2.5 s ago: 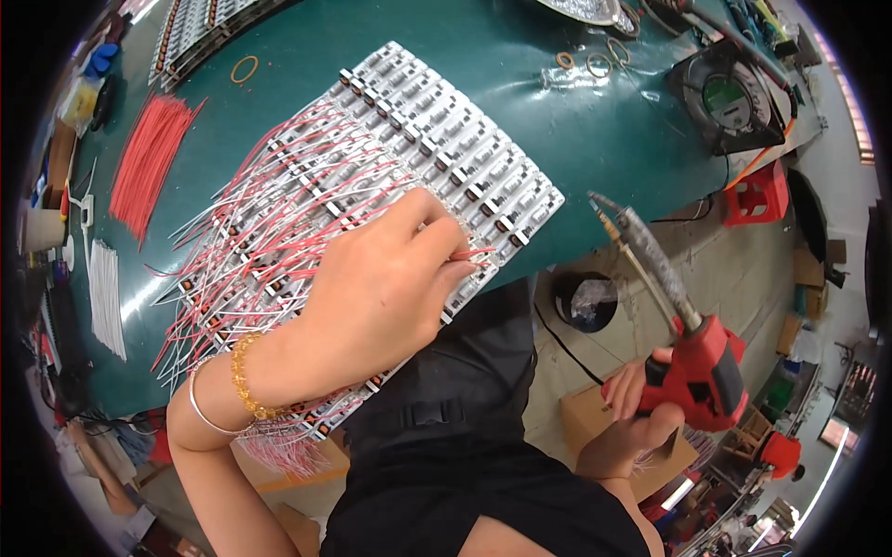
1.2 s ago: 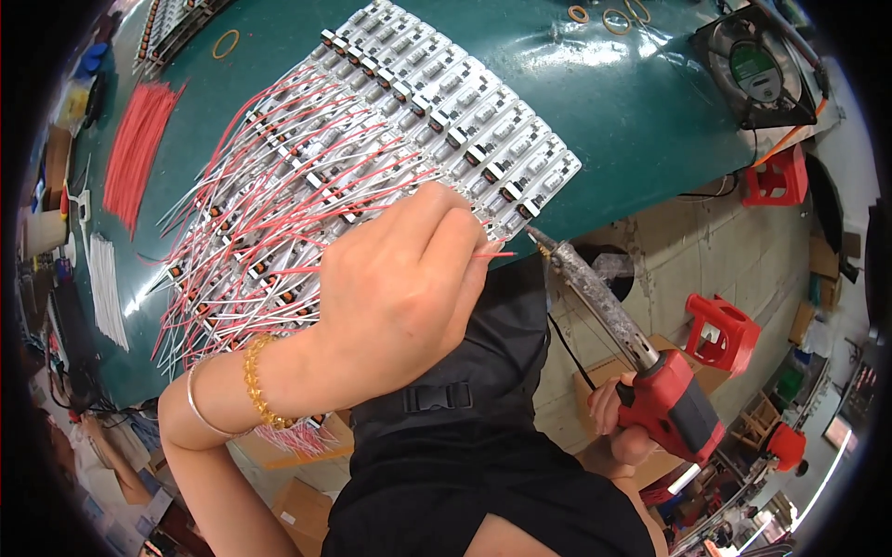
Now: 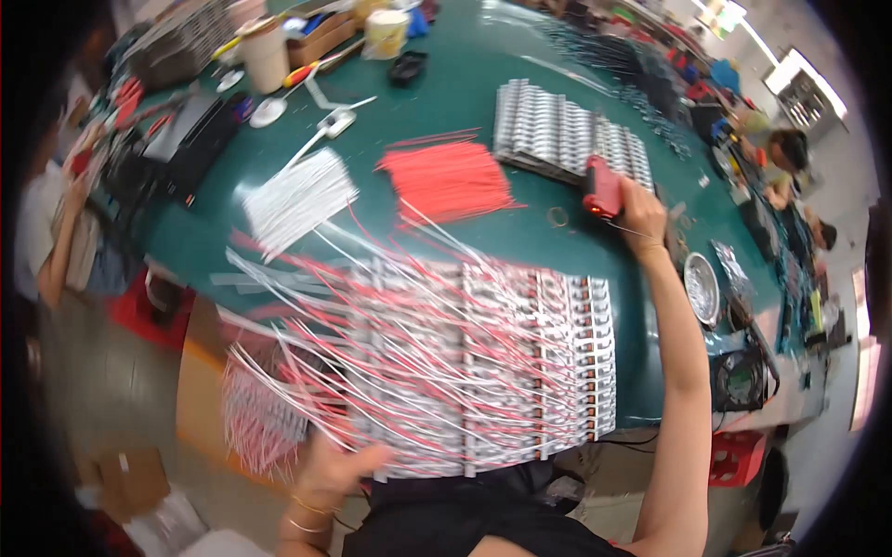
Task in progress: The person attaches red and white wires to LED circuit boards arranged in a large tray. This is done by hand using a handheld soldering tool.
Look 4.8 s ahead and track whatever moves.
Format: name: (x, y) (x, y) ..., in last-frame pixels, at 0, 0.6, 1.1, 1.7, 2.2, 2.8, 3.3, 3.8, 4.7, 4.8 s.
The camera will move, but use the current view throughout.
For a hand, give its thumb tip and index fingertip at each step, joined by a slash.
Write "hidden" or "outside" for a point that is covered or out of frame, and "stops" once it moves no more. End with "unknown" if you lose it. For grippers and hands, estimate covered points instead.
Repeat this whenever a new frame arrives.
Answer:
red soldering gun: (602, 188) (725, 284) (664, 396) (683, 448) (681, 470) (624, 542) (596, 555) outside (612, 548) (621, 537)
LED board panel with red and white wires: (474, 365) (249, 376) (269, 396) stops
white LED board panel: (569, 132) (627, 207) (595, 319) (595, 336) (586, 350) stops
single red wire: hidden hidden hidden (506, 427) (522, 456) (536, 435) (552, 447) stops
left hand: (396, 463)/(379, 420) (239, 452)/(228, 436) (275, 449)/(279, 450) (502, 414)/(520, 379) (530, 454)/(541, 412) (527, 442)/(533, 436) (537, 452)/(543, 451) unknown
right hand: (623, 195)/(617, 174) (725, 280)/(757, 271) (668, 389)/(687, 378) (675, 432)/(693, 427) (643, 459)/(669, 442) outside/(601, 519) outside/(559, 554) outside/(565, 552) outside/(572, 540) outside/(583, 528)

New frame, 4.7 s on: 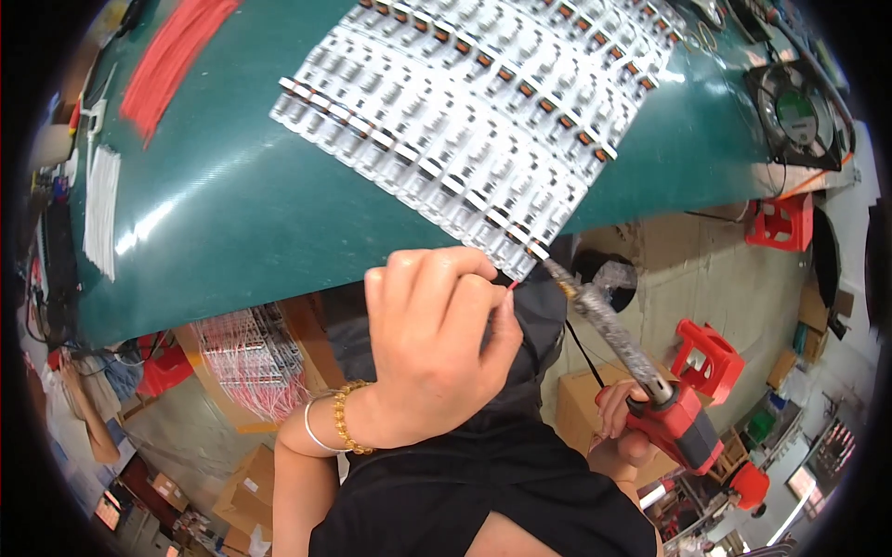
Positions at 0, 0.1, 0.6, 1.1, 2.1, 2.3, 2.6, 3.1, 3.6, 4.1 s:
red soldering gun: (677, 418) (686, 407) (700, 345) (712, 320) (682, 423) (670, 421) (666, 421) (668, 425) (672, 426) (672, 419)
single red wire: (511, 287) (519, 289) (500, 315) stops
bunch of red wires: hidden hidden (201, 37) (89, 76) (457, 285) (467, 293) (469, 294) (475, 295) (476, 295) (458, 291)
left hand: (498, 302)/(493, 302) (509, 307)/(501, 303) (223, 58)/(218, 39) (95, 73)/(118, 61) (472, 287)/(462, 286) (482, 291)/(472, 287) (483, 286)/(474, 283) (485, 286)/(480, 281) (483, 286)/(479, 281) (461, 282)/(454, 277)
right hand: (634, 466)/(624, 403) (645, 461)/(631, 392) (663, 376)/(661, 308) (680, 347)/(674, 290) (645, 482)/(631, 401) (627, 489)/(634, 400) (630, 476)/(630, 411) (601, 467)/(624, 422) (622, 478)/(629, 417) (631, 477)/(618, 438)

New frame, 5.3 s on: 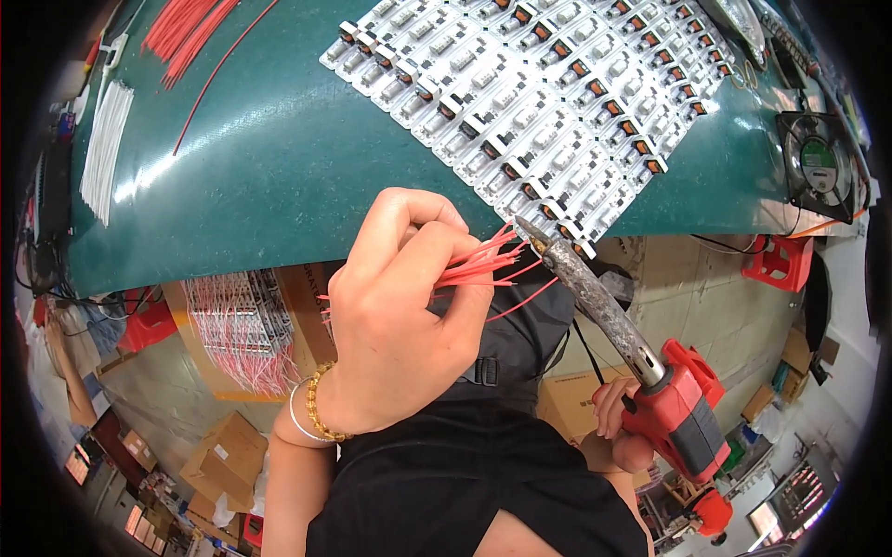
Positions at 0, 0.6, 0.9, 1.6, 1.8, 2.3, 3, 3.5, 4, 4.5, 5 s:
red soldering gun: (669, 411) (667, 411) (672, 416) (669, 413) (665, 405) (666, 409) (672, 402) (663, 406) (675, 398) (658, 378) (663, 386)
bunch of red wires: (471, 266) (468, 269) (475, 265) (472, 261) (474, 261) (473, 260) (455, 232) (463, 230) (451, 224) (443, 205) (449, 210)
left hand: (472, 260)/(464, 256) (470, 261)/(462, 256) (484, 259)/(469, 257) (476, 254)/(462, 255) (477, 249)/(460, 254) (475, 251)/(460, 254) (457, 232)/(446, 224) (463, 232)/(441, 229) (455, 227)/(444, 214) (433, 216)/(425, 202) (437, 217)/(429, 204)
right hand: (615, 438)/(619, 409) (603, 431)/(614, 416) (618, 437)/(616, 417) (623, 448)/(618, 419) (601, 437)/(620, 399) (599, 418)/(620, 396) (626, 455)/(614, 413) (591, 429)/(612, 399) (627, 449)/(620, 391) (599, 419)/(596, 401) (596, 427)/(599, 398)

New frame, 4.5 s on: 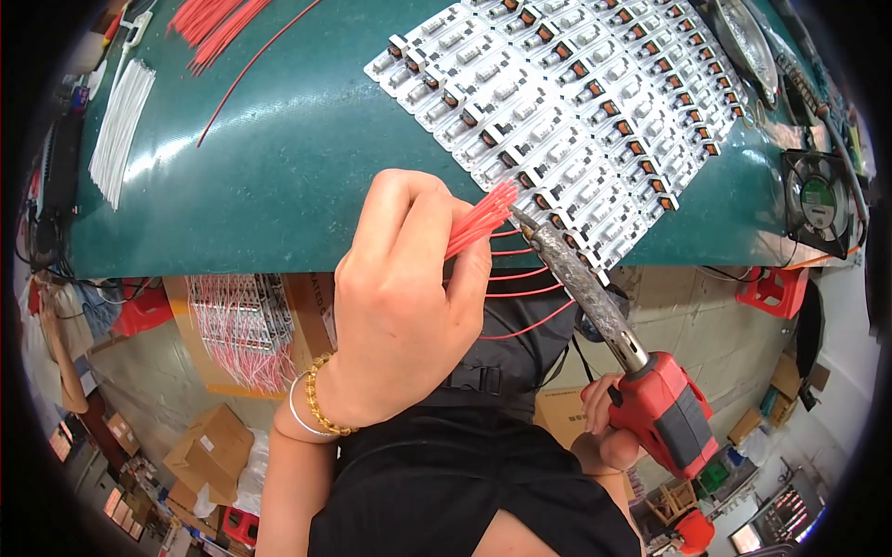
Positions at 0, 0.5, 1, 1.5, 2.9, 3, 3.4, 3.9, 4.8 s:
red soldering gun: (658, 401) (661, 408) (664, 407) (681, 403) (662, 397) (654, 395) (663, 404) (628, 417) (826, 235)
bunch of red wires: (477, 223) (482, 228) (488, 226) (246, 215) (452, 209) (453, 210) (456, 212) (460, 216) (440, 219)
left hand: (465, 232)/(460, 219) (469, 234)/(464, 221) (476, 227)/(468, 217) (286, 178)/(291, 180) (457, 213)/(438, 209) unknown
right hand: (599, 437)/(596, 419) (597, 445)/(599, 417) (600, 427)/(602, 421) (628, 458)/(646, 368) (600, 431)/(604, 422) (593, 402)/(601, 414) (582, 408)/(594, 420) (542, 446)/(578, 416) (806, 225)/(796, 205)

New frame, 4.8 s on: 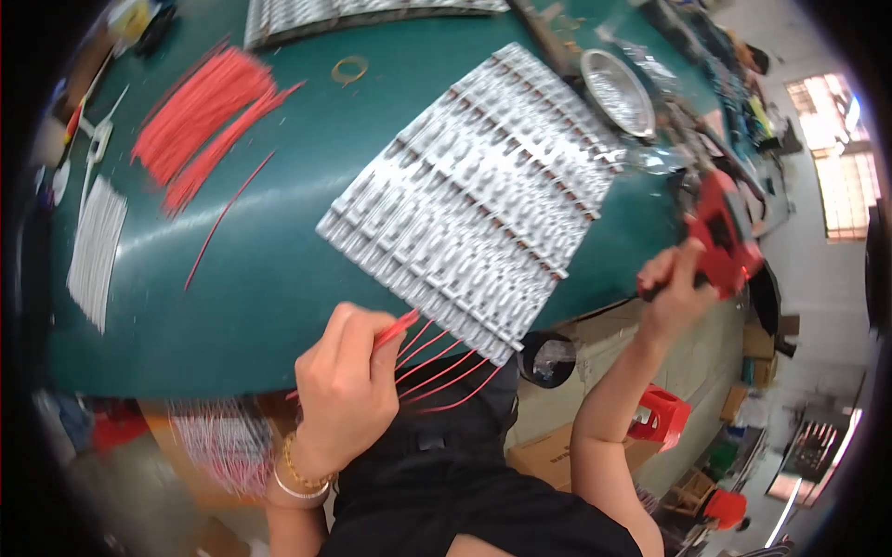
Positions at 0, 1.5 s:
red soldering gun: (718, 237) (647, 391)
left hand: (389, 331)/(389, 328) (381, 316)/(382, 302)
right hand: (695, 239)/(685, 223) (633, 437)/(611, 366)

